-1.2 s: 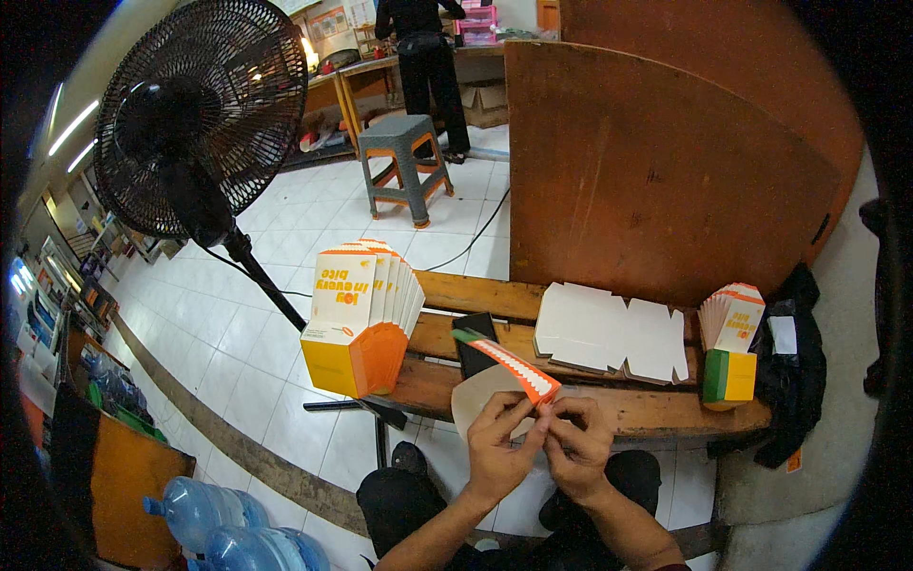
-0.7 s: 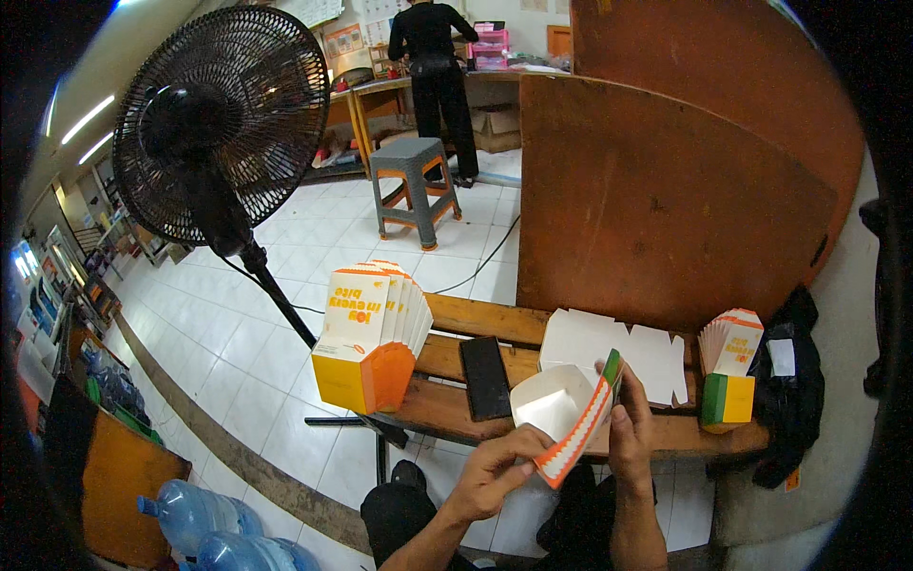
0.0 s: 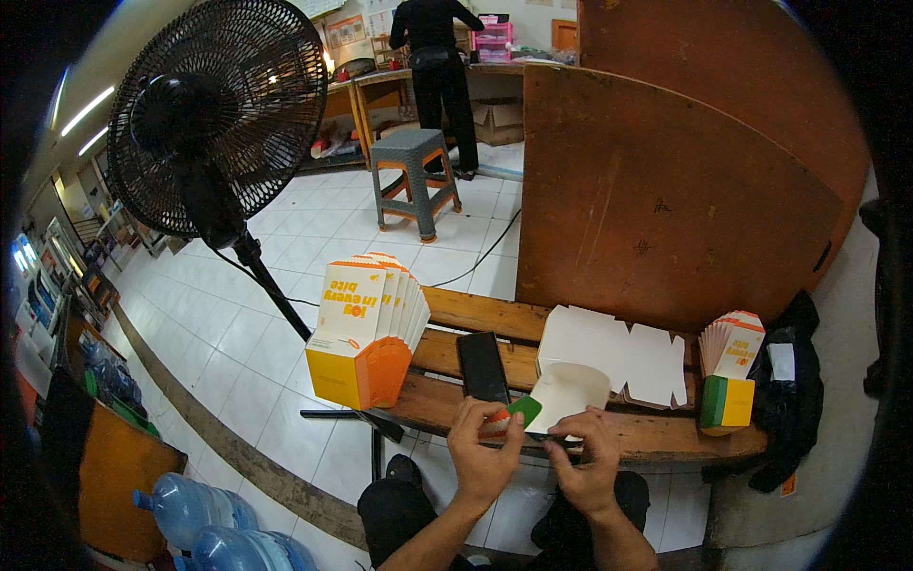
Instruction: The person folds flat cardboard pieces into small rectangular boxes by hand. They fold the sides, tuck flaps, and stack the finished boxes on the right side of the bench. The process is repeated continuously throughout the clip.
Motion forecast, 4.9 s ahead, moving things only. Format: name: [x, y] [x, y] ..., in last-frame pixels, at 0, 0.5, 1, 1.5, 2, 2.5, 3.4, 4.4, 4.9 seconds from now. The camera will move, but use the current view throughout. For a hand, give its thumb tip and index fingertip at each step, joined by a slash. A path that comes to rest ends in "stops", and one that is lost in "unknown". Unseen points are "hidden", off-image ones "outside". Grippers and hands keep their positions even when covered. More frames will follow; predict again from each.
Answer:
cardboard food box with green, yellow and orange panels: [556, 401] [549, 389] [548, 385] [547, 386] [542, 396] [541, 447] [514, 489] [533, 420] [514, 449]
left hand: [518, 417]/[506, 411] [515, 426]/[510, 410] [524, 450]/[534, 424] [521, 456]/[535, 433] [517, 469]/[536, 450] [532, 457]/[539, 412] [511, 409]/[512, 433] [498, 401]/[508, 410] [475, 413]/[482, 399]
right hand: [546, 445]/[556, 433] [546, 448]/[548, 443] [545, 448]/[545, 445] [541, 456]/[540, 453] [540, 462]/[541, 457] [540, 461]/[545, 426] [564, 425]/[558, 438] [562, 412]/[553, 406] [554, 469]/[521, 440]

